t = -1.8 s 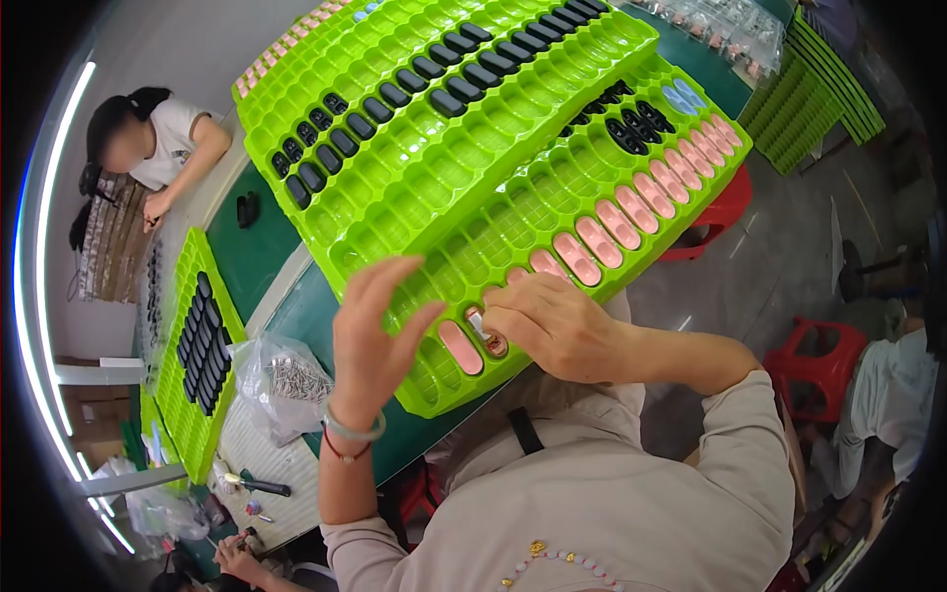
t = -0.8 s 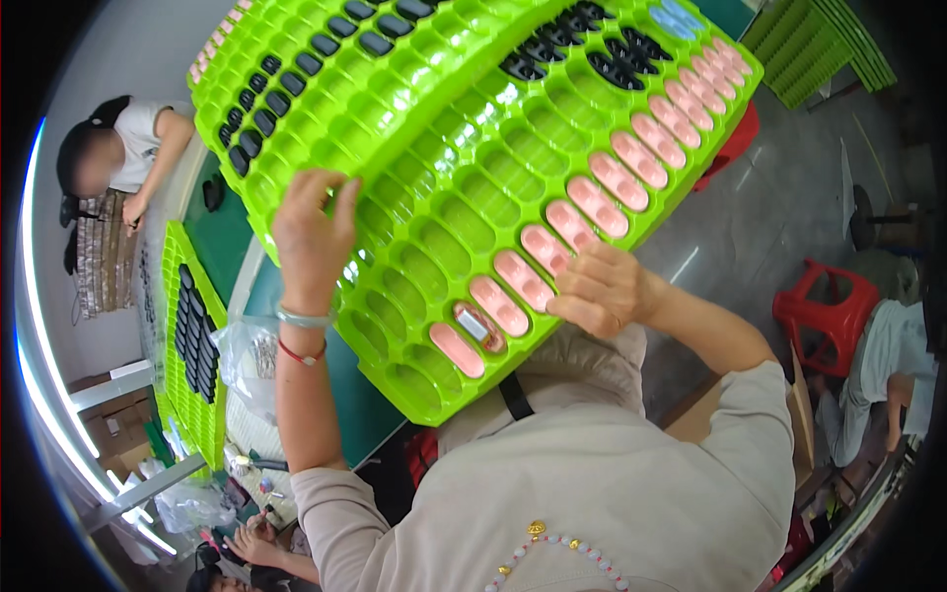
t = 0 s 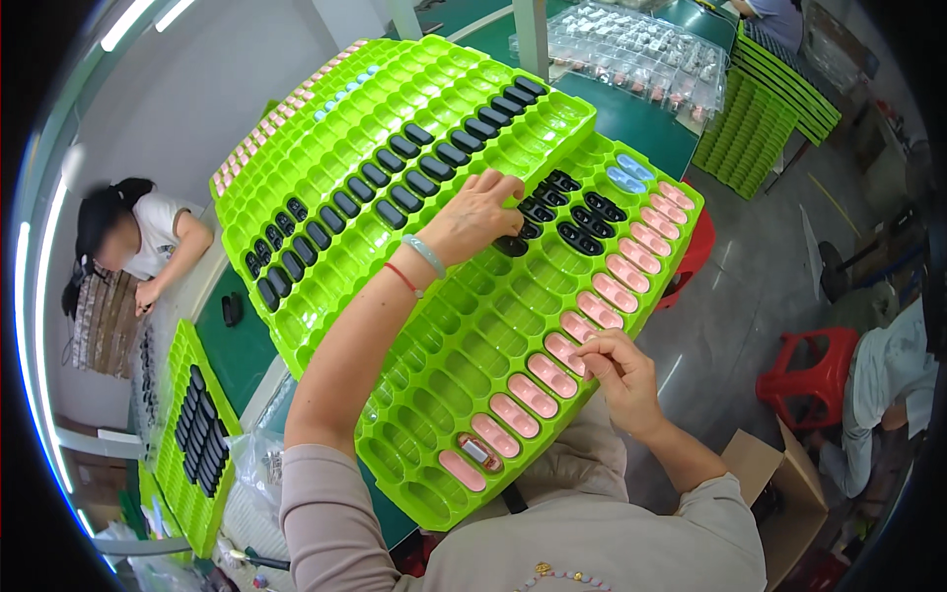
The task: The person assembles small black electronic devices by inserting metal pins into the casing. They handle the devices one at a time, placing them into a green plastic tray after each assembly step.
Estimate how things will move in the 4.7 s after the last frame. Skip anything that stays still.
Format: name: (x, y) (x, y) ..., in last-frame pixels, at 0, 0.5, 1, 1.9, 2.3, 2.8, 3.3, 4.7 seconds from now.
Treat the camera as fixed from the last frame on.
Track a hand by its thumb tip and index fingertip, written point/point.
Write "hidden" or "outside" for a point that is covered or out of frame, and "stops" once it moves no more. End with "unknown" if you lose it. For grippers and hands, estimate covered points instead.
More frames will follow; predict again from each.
black earbud case insert: (511, 244) (527, 332) (412, 486) (397, 501) (403, 501) (423, 511) (429, 505) (433, 485)
left hand: (511, 236)/(512, 228) (526, 316)/(531, 309) (418, 477)/(440, 462) (407, 498)/(420, 489) (416, 503)/(419, 489) (433, 511)/(432, 499) (433, 511)/(433, 495) (432, 494)/(433, 481)
right hand: (584, 360)/(580, 355) (609, 330)/(604, 334) (439, 445)/(435, 435) (431, 484)/(443, 473) (436, 485)/(438, 473) (447, 500)/(441, 496) (462, 487)/(446, 484) (472, 498)/(443, 496)

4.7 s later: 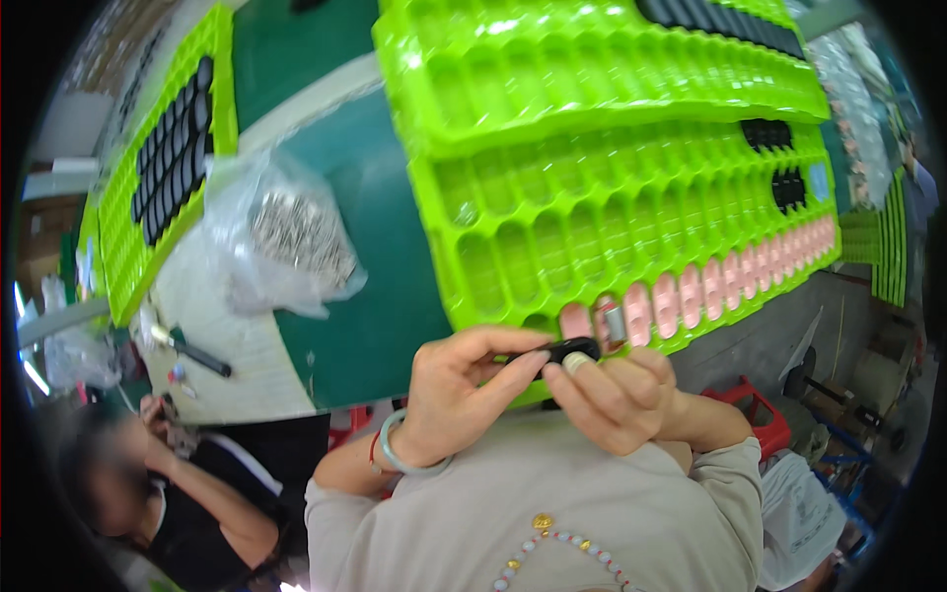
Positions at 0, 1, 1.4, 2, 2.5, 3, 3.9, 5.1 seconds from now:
black earbud case insert: (562, 354) (672, 284) (730, 262) (709, 256) (573, 288) (577, 305) (592, 314) (558, 320)
black earbud case shell: (657, 9) (657, 9) (633, 7) (656, 157) (529, 336) (527, 348) (517, 313) (529, 321)
left hand: (535, 359)/(540, 339) (648, 297)/(643, 245) (655, 28)/(609, 9) (646, 169)/(650, 108) (515, 366)/(543, 279) (515, 375)/(542, 281) (513, 323)/(511, 239) (527, 342)/(531, 271)
right hand: (574, 382)/(558, 372) (672, 321)/(680, 300) (725, 295)/(736, 275) (708, 284)/(726, 268) (579, 340)/(586, 291) (569, 369)/(589, 269) (590, 363)/(599, 255) (563, 375)/(551, 273)

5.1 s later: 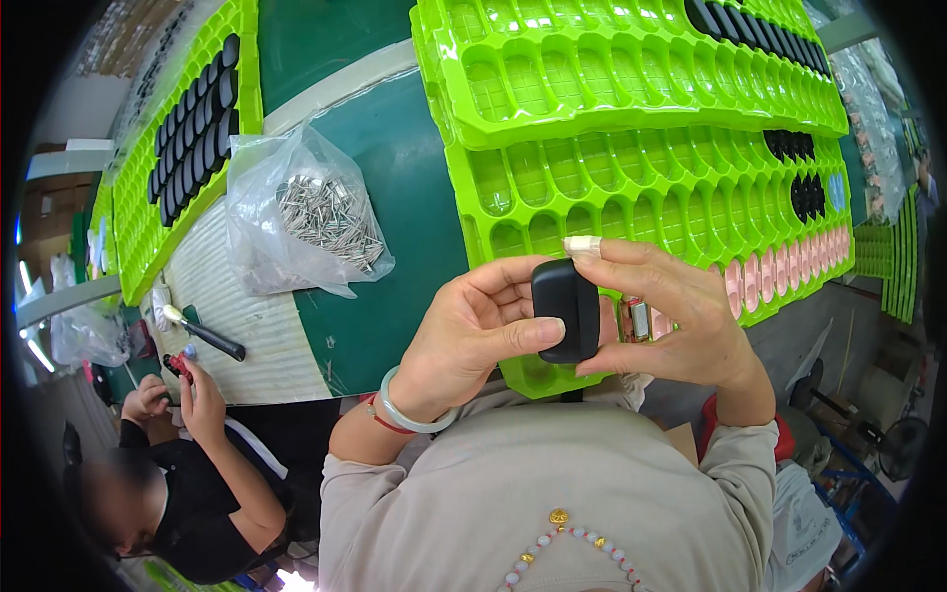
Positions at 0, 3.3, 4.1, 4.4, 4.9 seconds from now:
black earbud case insert: (775, 144) (775, 144) (775, 144) (782, 148) (717, 222)
left hand: (558, 331)/(561, 262) (412, 281)/(392, 215) (769, 134)/(770, 133) (771, 130)/(778, 135) (770, 148)/(779, 155)
right hand: (589, 366)/(585, 263) (471, 280)/(438, 263) (818, 213)/(823, 212) (818, 192)/(818, 187) (822, 204)/(818, 200)

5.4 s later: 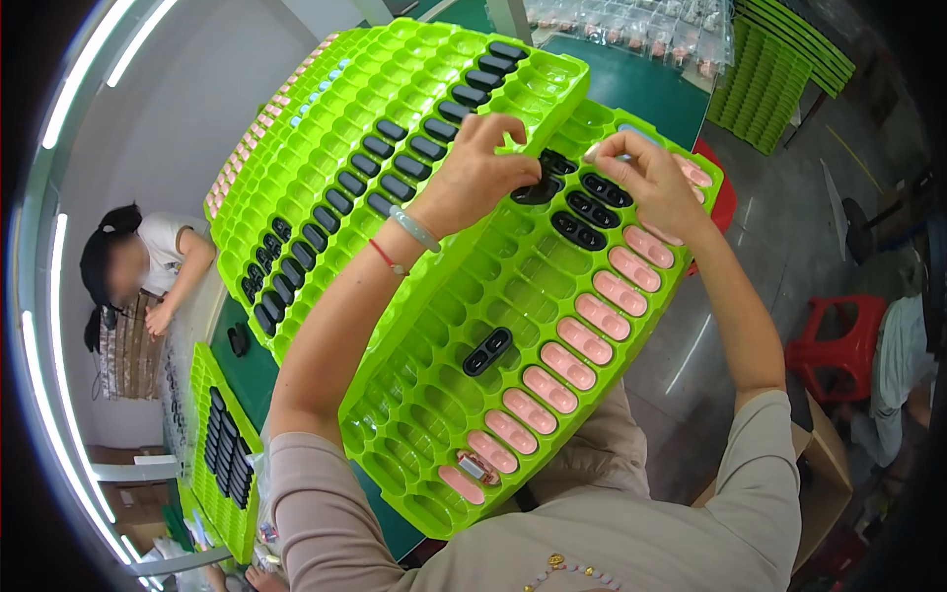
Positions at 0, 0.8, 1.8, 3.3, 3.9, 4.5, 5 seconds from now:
black earbud case insert: (533, 191) (520, 307) stops
black earbud case insert: (549, 178) (549, 178) (549, 281) stops
black earbud case insert: (558, 161) (558, 161) (562, 160) (382, 515) (381, 509) (387, 508) (389, 509)
left hand: (524, 190)/(533, 184) (545, 169)/(553, 167) (563, 151)/(567, 145) (381, 523)/(384, 496) (364, 515)/(388, 494) (388, 518)/(388, 492) (397, 521)/(388, 493)
right hand: (602, 162)/(600, 159) (618, 171)/(613, 171) (623, 135)/(616, 139) (407, 506)/(407, 498) (398, 503)/(405, 498) (407, 499)/(415, 494) (407, 505)/(412, 500)

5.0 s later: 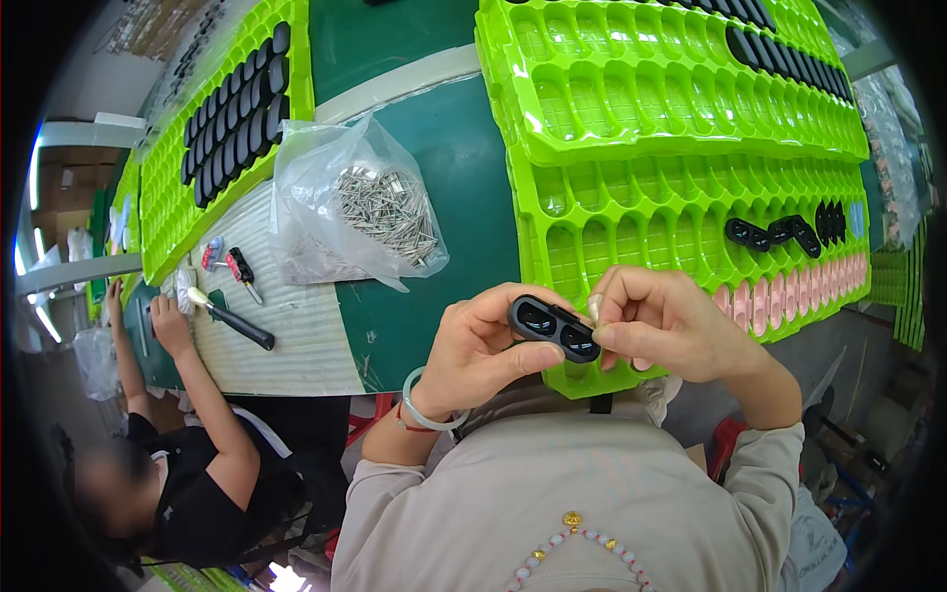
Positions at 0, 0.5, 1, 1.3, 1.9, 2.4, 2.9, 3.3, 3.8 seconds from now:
left hand: (558, 354)/(563, 303) (563, 342)/(568, 299) (531, 311)/(572, 299) (541, 319)/(574, 298) (557, 331)/(579, 295) (567, 345)/(570, 292) (566, 358)/(552, 304) (561, 354)/(545, 302) (558, 353)/(542, 301)
right hand: (603, 339)/(605, 333) (602, 328)/(608, 326) (603, 343)/(590, 335) (610, 342)/(596, 325) (612, 330)/(600, 321) (617, 317)/(599, 303) (593, 326)/(590, 302) (590, 319)/(587, 302) (586, 317)/(586, 302)

